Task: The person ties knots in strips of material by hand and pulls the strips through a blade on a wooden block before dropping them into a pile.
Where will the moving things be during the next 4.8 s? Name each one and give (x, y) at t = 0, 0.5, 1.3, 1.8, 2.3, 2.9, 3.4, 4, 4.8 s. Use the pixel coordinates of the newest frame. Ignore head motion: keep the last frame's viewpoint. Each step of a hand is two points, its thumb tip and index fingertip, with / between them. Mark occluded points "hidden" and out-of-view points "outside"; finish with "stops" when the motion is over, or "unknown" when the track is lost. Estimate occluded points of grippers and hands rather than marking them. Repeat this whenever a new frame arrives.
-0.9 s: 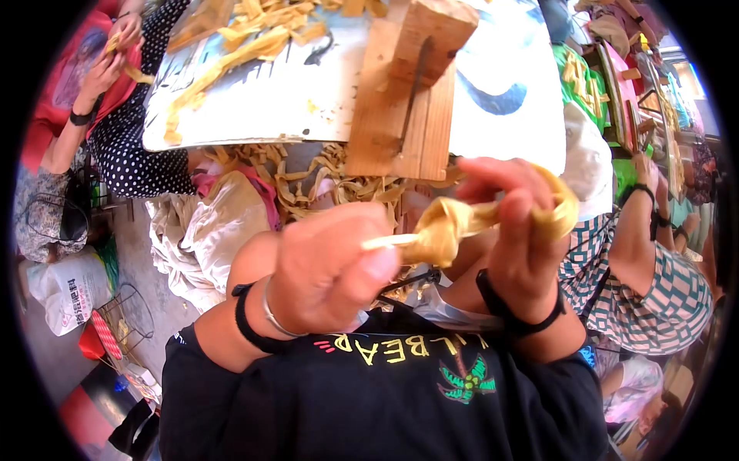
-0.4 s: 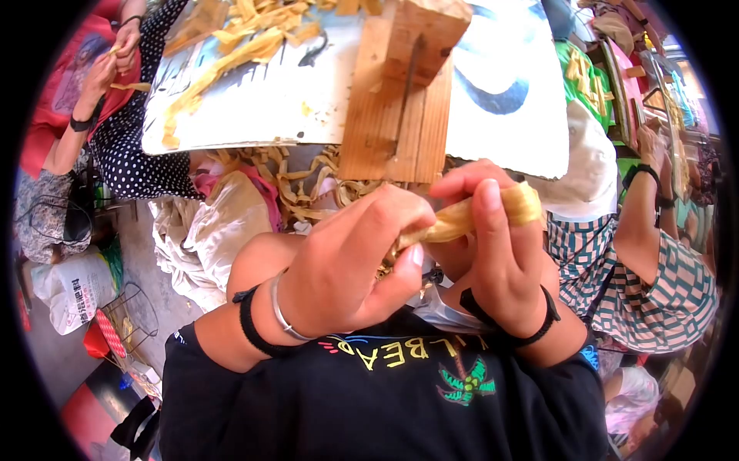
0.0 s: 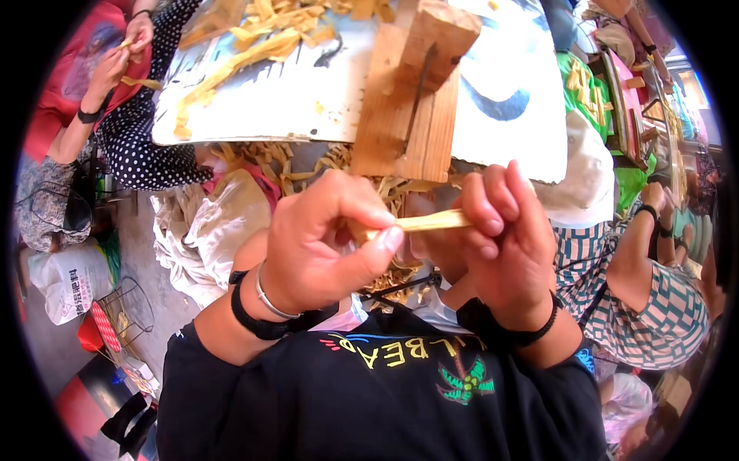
long yellow strip: (425, 222) (404, 237) (368, 111) (430, 238) (445, 217) (486, 221) (434, 232) (432, 221) (445, 230)
left hand: (390, 242)/(378, 226) (433, 263)/(440, 160) (337, 118)/(345, 101) (389, 199)/(377, 141) (427, 254)/(422, 221) (399, 233)/(402, 171) (413, 239)/(402, 241) (400, 237)/(420, 207) (430, 254)/(422, 229)
right hand: (522, 156)/(509, 207) (421, 235)/(432, 193) (419, 201)/(438, 145) (595, 155)/(561, 155) (432, 233)/(413, 243) (410, 241)/(429, 230) (453, 210)/(450, 193) (481, 175)/(452, 206) (410, 253)/(432, 187)

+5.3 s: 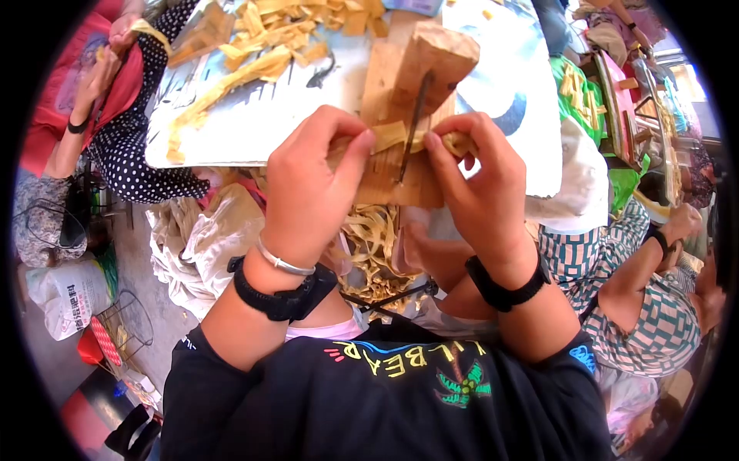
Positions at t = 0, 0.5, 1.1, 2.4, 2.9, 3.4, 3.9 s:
long yellow strip: (388, 137) (423, 268) (460, 251) (462, 240) (444, 250) (404, 279) (423, 204)
left hand: (365, 132)/(356, 129) (404, 252)/(408, 201) (418, 267)/(406, 246) (416, 286)/(397, 274) (428, 268)/(442, 235) (414, 309)/(390, 225) (386, 215)/(387, 176)
right hand: (435, 143)/(444, 135) (568, 195)/(530, 175) (425, 263)/(402, 268) (508, 195)/(482, 190) (525, 172)/(499, 221) (468, 203)/(435, 251) (451, 190)/(454, 177)

